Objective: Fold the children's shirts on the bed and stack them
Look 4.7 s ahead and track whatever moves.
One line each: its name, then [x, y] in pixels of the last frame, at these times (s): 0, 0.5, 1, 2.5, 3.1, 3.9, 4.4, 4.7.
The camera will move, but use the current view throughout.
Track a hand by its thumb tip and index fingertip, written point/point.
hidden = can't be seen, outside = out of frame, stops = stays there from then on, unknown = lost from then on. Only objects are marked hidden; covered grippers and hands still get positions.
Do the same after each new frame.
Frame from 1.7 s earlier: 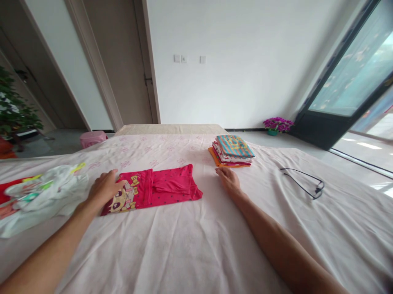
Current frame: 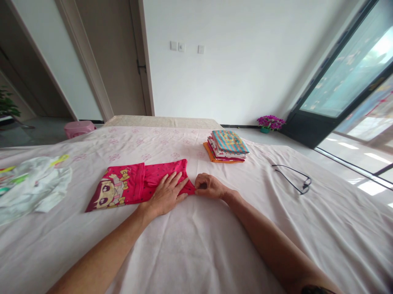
pink cartoon-print shirt: [142, 183] [143, 183] [144, 182] [144, 182] [142, 182] [166, 180] [169, 180] [171, 181]
left hand: [186, 194]/[188, 179] [185, 198]/[190, 191] [185, 190]/[185, 192] [124, 171]/[118, 168] unknown
right hand: [195, 193]/[197, 193] [198, 193]/[197, 192] [196, 191]/[193, 188] [186, 186]/[182, 187] [186, 188]/[183, 187] [187, 188]/[183, 187] [186, 187]/[185, 189] [192, 188]/[189, 190]

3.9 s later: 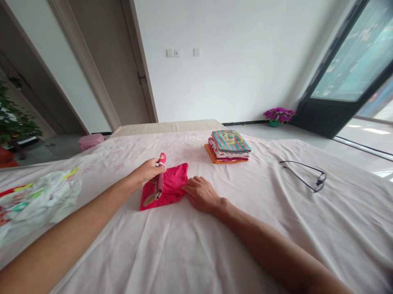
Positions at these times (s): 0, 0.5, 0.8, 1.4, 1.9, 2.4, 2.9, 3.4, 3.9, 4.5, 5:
pink cartoon-print shirt: [165, 186] [168, 187] [170, 187] [170, 185] [169, 183] [169, 183] [172, 185] [173, 184] [174, 184] [170, 184] [170, 185]
left hand: [169, 171]/[166, 166] [184, 177]/[182, 172] [187, 176]/[185, 171] [175, 176]/[178, 169] [185, 186]/[186, 174] [185, 185]/[188, 173] [167, 187]/[163, 174] [171, 187]/[168, 174] [176, 190]/[175, 177] [178, 187]/[179, 187] [176, 185]/[176, 186]
right hand: [187, 193]/[183, 192] [186, 192]/[186, 194] [192, 193]/[189, 195] [192, 188]/[191, 189] [194, 189]/[194, 190] [193, 186]/[192, 188] [181, 165]/[185, 170] [183, 164]/[187, 166] [186, 165]/[190, 168] [198, 194]/[192, 187] [191, 196]/[190, 191]

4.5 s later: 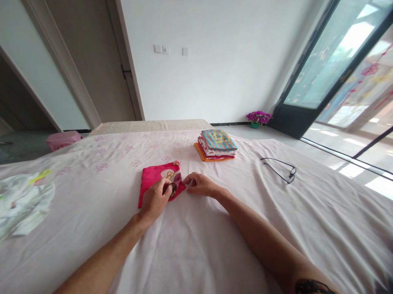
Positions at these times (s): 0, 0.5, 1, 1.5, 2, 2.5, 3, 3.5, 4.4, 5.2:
left hand: [170, 185]/[170, 185] [168, 182]/[167, 184] [178, 192]/[179, 193] [154, 181]/[158, 179] [158, 188]/[160, 176] [153, 176]/[153, 168] [161, 181]/[157, 170] [145, 177]/[141, 171] [149, 167]/[149, 168] [149, 165]/[154, 164]
right hand: [190, 191]/[183, 184] [182, 193]/[181, 188] [190, 193]/[185, 195] [190, 191]/[180, 190] [188, 189]/[182, 191] [185, 167]/[179, 162] [165, 174]/[170, 164] [169, 173]/[173, 164] unknown

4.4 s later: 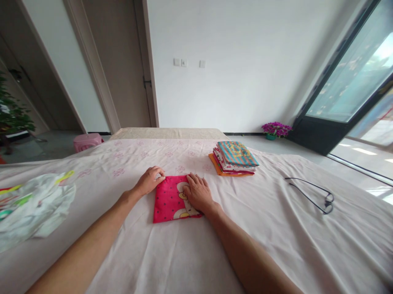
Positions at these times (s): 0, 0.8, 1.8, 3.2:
left hand: [164, 177]/[163, 178] [163, 176]/[168, 175] [139, 198]/[139, 187] [141, 204]/[146, 194]

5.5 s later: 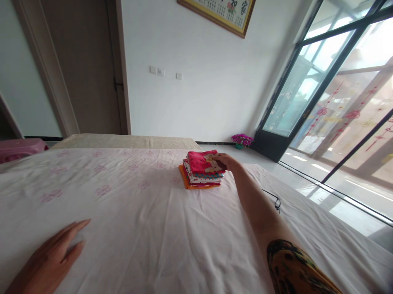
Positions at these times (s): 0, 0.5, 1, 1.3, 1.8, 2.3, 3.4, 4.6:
white printed tank top with yellow trim: outside outside outside outside outside outside outside [90, 235]
right hand: [210, 159]/[211, 159] [213, 158]/[215, 162] [194, 159]/[194, 153] [191, 163]/[192, 157] [212, 150]/[209, 149] [210, 169]/[207, 163] [155, 211]/[155, 197] [155, 218]/[154, 208]

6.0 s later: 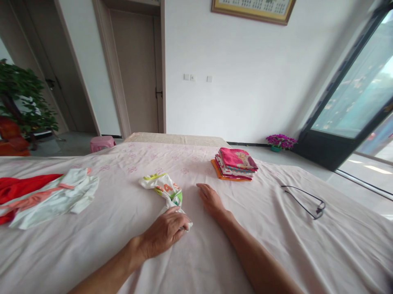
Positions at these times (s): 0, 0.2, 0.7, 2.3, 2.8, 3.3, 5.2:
white printed tank top with yellow trim: [168, 196] [167, 199] [142, 198] [150, 199] [156, 184] [165, 166] [164, 206]
left hand: [182, 225]/[185, 226] [170, 207]/[171, 204] [111, 186]/[109, 182] unknown
right hand: [200, 191]/[196, 186] [198, 196]/[193, 192] [197, 197]/[191, 194] [192, 200]/[190, 199] [222, 166]/[222, 162] [215, 131]/[213, 127] [196, 165]/[198, 165]

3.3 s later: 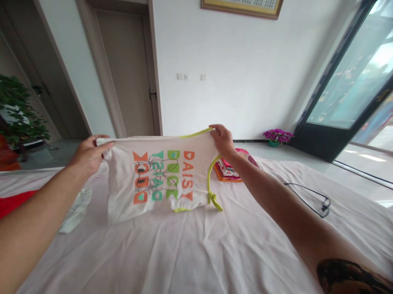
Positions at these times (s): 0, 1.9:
white printed tank top with yellow trim: [161, 174] [163, 216]
right hand: [213, 133]/[210, 128] [194, 168]/[197, 168]

